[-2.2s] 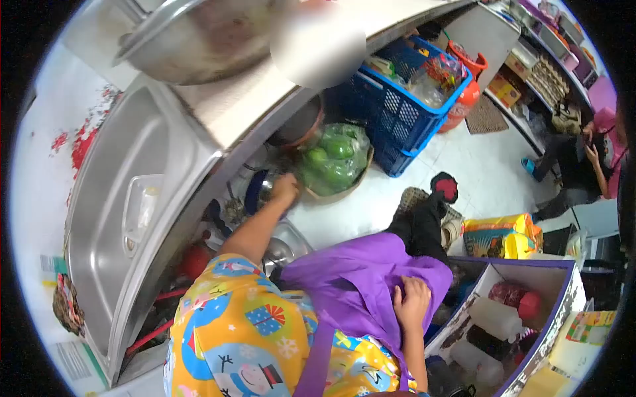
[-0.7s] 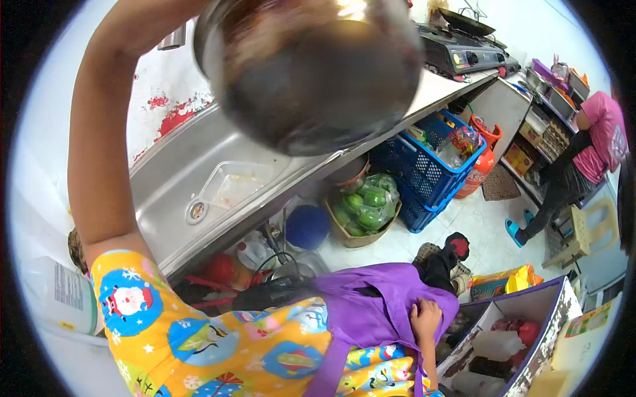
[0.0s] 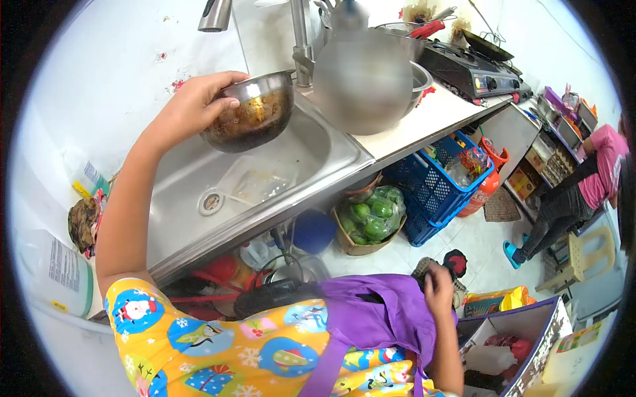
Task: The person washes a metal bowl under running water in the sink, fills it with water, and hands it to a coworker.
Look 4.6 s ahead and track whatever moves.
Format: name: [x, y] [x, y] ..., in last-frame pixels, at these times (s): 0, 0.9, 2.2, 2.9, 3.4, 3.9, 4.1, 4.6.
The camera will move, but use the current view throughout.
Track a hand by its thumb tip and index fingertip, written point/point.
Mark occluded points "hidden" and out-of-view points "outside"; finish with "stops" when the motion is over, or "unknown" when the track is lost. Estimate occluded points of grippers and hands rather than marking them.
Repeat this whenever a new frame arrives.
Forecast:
small steel bowl with scorched bottom: [248, 111] [238, 106] [223, 164] [241, 156] [227, 161] [241, 161] [243, 161] [238, 163]
left hand: [233, 103]/[246, 81] [219, 114]/[233, 93] [232, 201]/[227, 190] [239, 199]/[236, 177] [246, 197]/[240, 176] [245, 194]/[250, 174] [251, 195]/[252, 177] [216, 136]/[212, 126]
right hand: [428, 278]/[432, 267] [305, 81]/[308, 75] [311, 145]/[298, 131] [467, 312]/[467, 304] [497, 312]/[498, 298] [503, 310]/[507, 296] stops

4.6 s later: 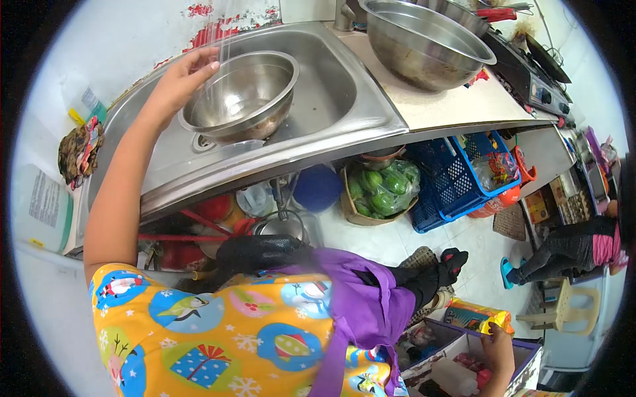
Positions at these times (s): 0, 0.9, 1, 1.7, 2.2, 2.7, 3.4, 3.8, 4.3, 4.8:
small steel bowl with scorched bottom: [240, 96] [237, 93] [217, 92] [238, 81] [239, 101] [232, 95] [234, 97] [238, 106] stops
left hand: [218, 61]/[218, 52] [186, 81]/[184, 80] [174, 69]/[171, 67] [183, 64]/[186, 60] [185, 77]/[190, 65] [182, 95]/[184, 79] [183, 110]/[185, 83] [188, 114]/[199, 88] stops

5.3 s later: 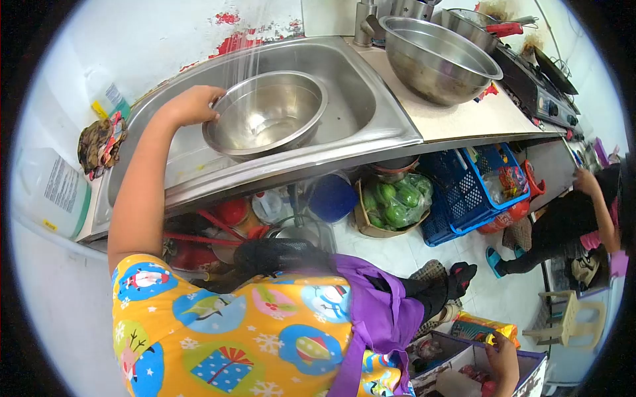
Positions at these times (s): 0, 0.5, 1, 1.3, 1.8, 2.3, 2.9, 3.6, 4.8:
small steel bowl with scorched bottom: [265, 114] [266, 114] [264, 113] [261, 110] [259, 112] [262, 113] [262, 114] [258, 115] [250, 122]
left hand: [214, 118]/[226, 95] [214, 116]/[226, 94] [214, 118]/[225, 99] [212, 113]/[224, 98] [210, 110]/[224, 91] [212, 113]/[226, 93] [213, 112]/[226, 94] [219, 96]/[219, 90] [207, 107]/[206, 101]
right hand: [488, 348]/[497, 333] [487, 345]/[494, 330] [489, 344]/[493, 335] [492, 340]/[497, 328] [489, 341]/[497, 327] [490, 339]/[495, 327] [490, 337]/[496, 327] [481, 348]/[488, 334] [469, 232]/[457, 217]

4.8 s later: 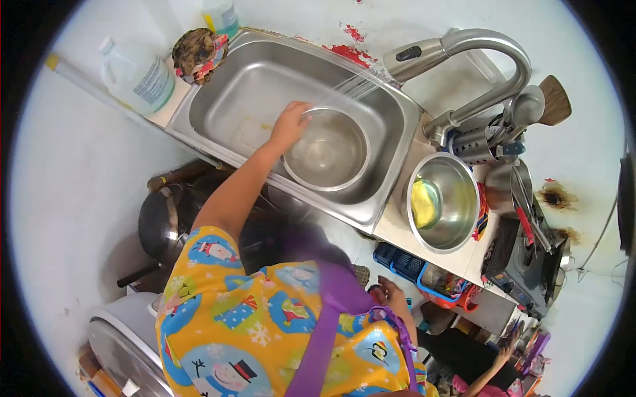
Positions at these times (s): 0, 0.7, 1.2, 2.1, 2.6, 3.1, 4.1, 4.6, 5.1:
small steel bowl with scorched bottom: [326, 149] [330, 137] stops
left hand: [307, 114]/[309, 105] [302, 116]/[301, 114] stops
right hand: [377, 291]/[380, 280] [435, 138]/[435, 125] [427, 136]/[429, 133] [425, 137]/[427, 133] [425, 137]/[427, 133] stops

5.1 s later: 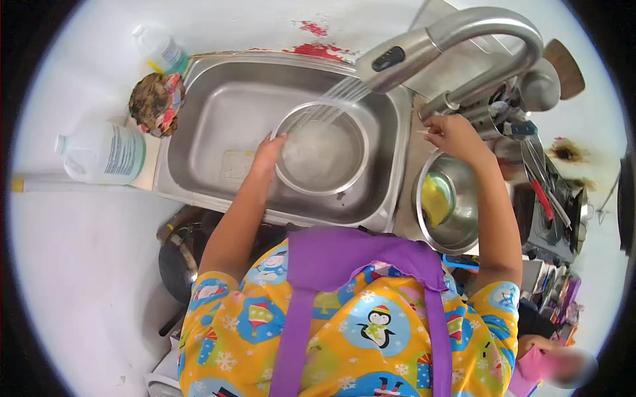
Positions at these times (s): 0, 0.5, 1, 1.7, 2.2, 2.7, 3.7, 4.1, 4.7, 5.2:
small steel bowl with scorched bottom: [321, 148] [318, 148] [305, 160] [450, 240] [496, 289] [507, 303] [567, 316] stops
steel faucet lever: [423, 132] [429, 122] [435, 109] hidden hidden hidden hidden hidden hidden hidden
left hand: [284, 134]/[286, 131] [284, 142]/[284, 129] [255, 168]/[250, 136] [457, 269]/[472, 202] [485, 307]/[484, 296] [404, 260]/[399, 251] [407, 291]/[407, 286] [417, 298]/[420, 293] [419, 276]/[422, 272] [414, 264]/[416, 258]
right hand: [427, 137]/[428, 125] [431, 130]/[430, 114] [423, 140]/[422, 115] [487, 317]/[482, 273] [499, 340]/[501, 325] [504, 338]/[505, 327] [402, 296]/[395, 291] [413, 325]/[414, 321] [396, 370]/[405, 375] [383, 374]/[399, 380]

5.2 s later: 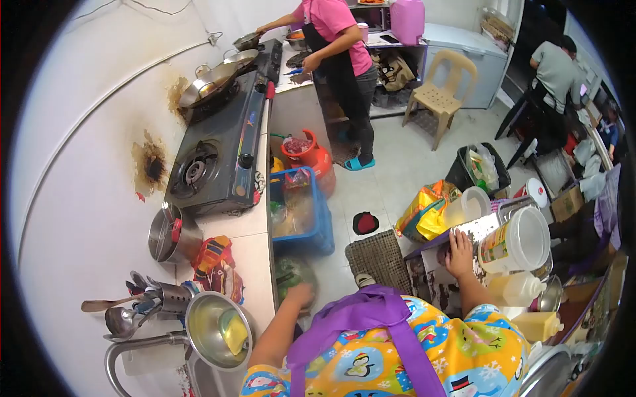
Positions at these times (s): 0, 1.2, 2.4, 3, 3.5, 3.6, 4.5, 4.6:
left hand: [312, 295]/[309, 289] [303, 299]/[305, 292] [334, 387]/[334, 378] [282, 224]/[277, 212] [271, 226]/[254, 209] [272, 229]/[255, 209] stops

